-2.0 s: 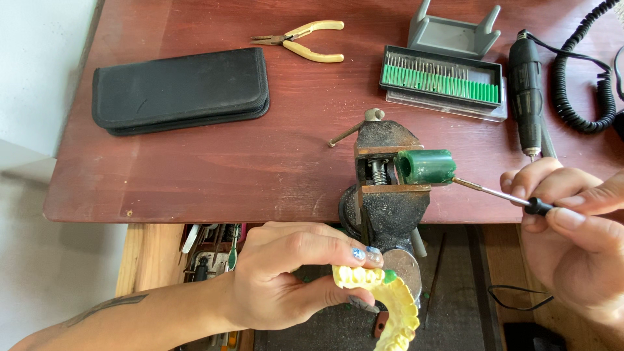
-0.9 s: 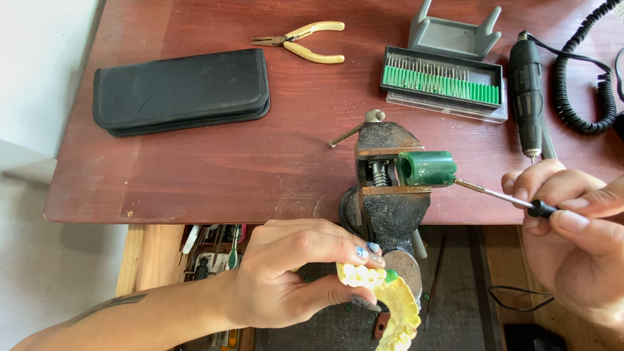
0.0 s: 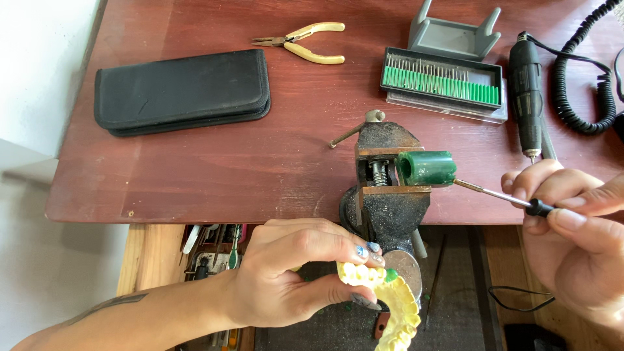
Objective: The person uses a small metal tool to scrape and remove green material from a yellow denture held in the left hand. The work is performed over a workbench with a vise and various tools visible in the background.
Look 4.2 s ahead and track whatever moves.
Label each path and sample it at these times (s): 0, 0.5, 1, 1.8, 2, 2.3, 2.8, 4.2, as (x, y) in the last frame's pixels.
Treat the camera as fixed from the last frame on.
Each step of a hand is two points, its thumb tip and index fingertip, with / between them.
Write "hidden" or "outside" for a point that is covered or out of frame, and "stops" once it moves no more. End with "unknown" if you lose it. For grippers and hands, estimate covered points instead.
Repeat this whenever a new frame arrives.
metal wax tool with black handle: (536, 207) (538, 207) (493, 281) (483, 280) stops
left hand: (365, 299)/(355, 257) (365, 299)/(355, 257) (361, 293)/(360, 252) (369, 304)/(348, 270) stops
right hand: (565, 221)/(569, 216) (563, 223)/(571, 214) (526, 291)/(522, 274) (513, 286)/(511, 278) (509, 288)/(508, 275) (510, 291)/(509, 277) (508, 289)/(505, 278) (507, 285)/(510, 274)

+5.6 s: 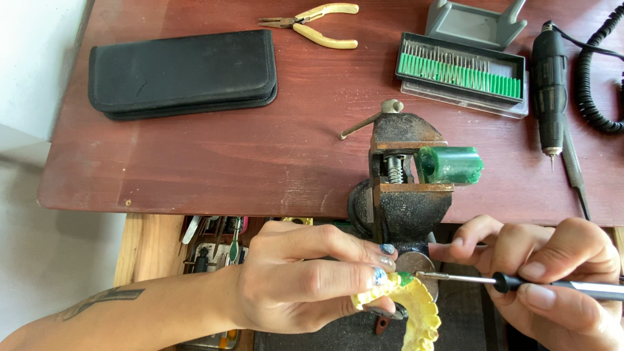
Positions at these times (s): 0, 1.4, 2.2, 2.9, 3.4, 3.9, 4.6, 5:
yellow dental model with green wax tooth: (417, 301) (418, 297) (418, 291) (404, 291) stops
metal wax tool with black handle: (503, 282) (532, 270) (557, 196) stops
left hand: (383, 307)/(374, 281) (385, 297)/(366, 266) (379, 277)/(375, 250) (370, 268)/(370, 216) (369, 269)/(371, 222) (367, 266)/(374, 221) stops
right hand: (535, 297)/(537, 282) (557, 282)/(559, 267) (580, 209)/(596, 198) (578, 209)/(594, 198) (578, 207)/(592, 197) (581, 207)/(595, 197) (584, 207)/(598, 197) (583, 205)/(599, 194)

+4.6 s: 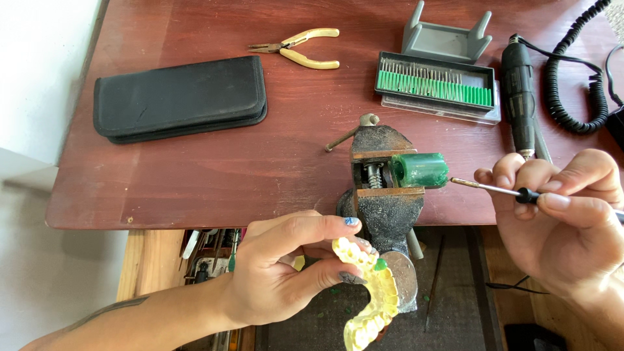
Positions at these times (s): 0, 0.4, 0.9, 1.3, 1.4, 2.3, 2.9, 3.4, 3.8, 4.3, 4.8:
metal wax tool with black handle: (526, 196) (525, 195) (526, 194) (537, 216) (532, 232) (478, 262) stops
right hand: (550, 207)/(559, 197) (549, 205)/(560, 194) (549, 202)/(562, 194) (558, 225)/(567, 214) (559, 240)/(566, 228) (501, 273)/(501, 257) (498, 279)/(497, 262) (498, 274)/(498, 260) stops

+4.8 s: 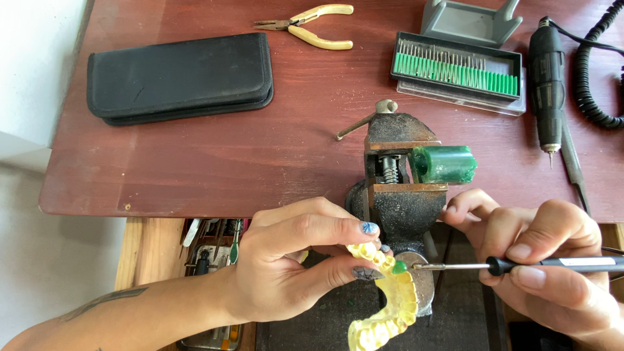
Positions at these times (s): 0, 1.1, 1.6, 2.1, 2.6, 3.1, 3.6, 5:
yellow dental model with green wax tooth: (401, 294) (398, 297) (398, 297) (398, 297) (398, 297) (398, 296) (397, 297) (415, 304)
metal wax tool with black handle: (497, 266) (499, 264) (497, 263) (497, 264) (498, 261) (498, 261) (495, 262) (564, 224)
left hand: (365, 266)/(367, 235) (361, 266)/(365, 234) (361, 267)/(366, 235) (360, 268)/(367, 235) (360, 268)/(364, 235) (360, 266)/(365, 234) (360, 266)/(365, 234) (379, 310)/(363, 263)
right hand: (529, 281)/(529, 262) (529, 278)/(528, 260) (525, 275)/(524, 262) (531, 276)/(527, 262) (527, 272)/(527, 259) (526, 274)/(526, 261) (525, 274)/(524, 261) (590, 243)/(595, 225)

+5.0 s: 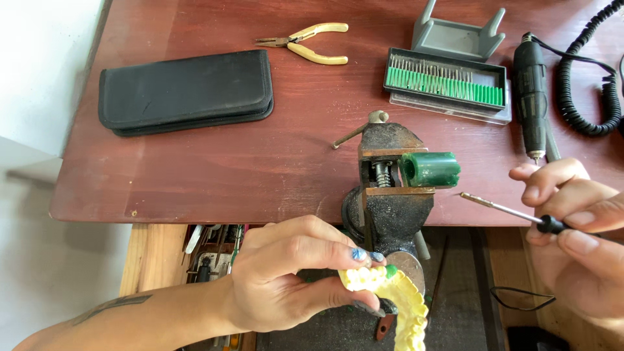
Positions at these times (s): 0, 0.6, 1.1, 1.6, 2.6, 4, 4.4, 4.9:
yellow dental model with green wax tooth: (405, 296) (390, 295) (392, 297) (394, 295) (390, 296) (390, 295) (391, 295) (396, 294)
metal wax tool with black handle: (548, 224) (550, 204) (542, 196) (543, 195) (543, 193) (541, 192) (545, 194) (549, 260)
left hand: (372, 304)/(356, 260) (362, 275)/(351, 242) (359, 268)/(364, 230) (361, 264)/(366, 221) (361, 260)/(369, 220) (361, 261)/(368, 222) stops
right hand: (573, 242)/(575, 224) (578, 219)/(577, 206) (571, 205)/(579, 195) (567, 203)/(579, 196) (567, 202)/(579, 197) (568, 202)/(577, 195) (570, 203)/(579, 196) (586, 275)/(589, 255)

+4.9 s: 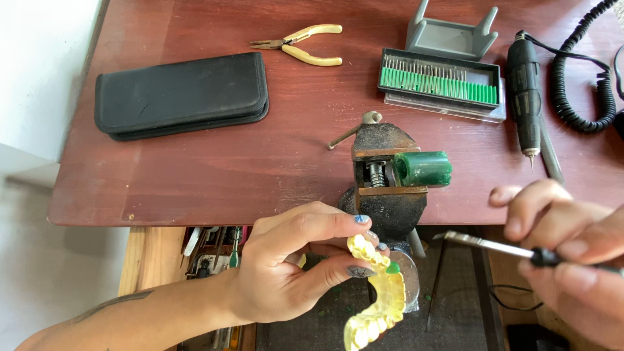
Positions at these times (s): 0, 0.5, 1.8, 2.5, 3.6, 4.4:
metal wax tool with black handle: (543, 257) (500, 289) (477, 294) (480, 290) stops
left hand: (354, 265)/(360, 224) (349, 270)/(348, 236) (352, 275)/(338, 244) stops
right hand: (580, 271)/(582, 251) (540, 297)/(538, 279) (503, 303)/(507, 298) (501, 299)/(511, 294) (512, 298)/(515, 292) (504, 298)/(514, 293)

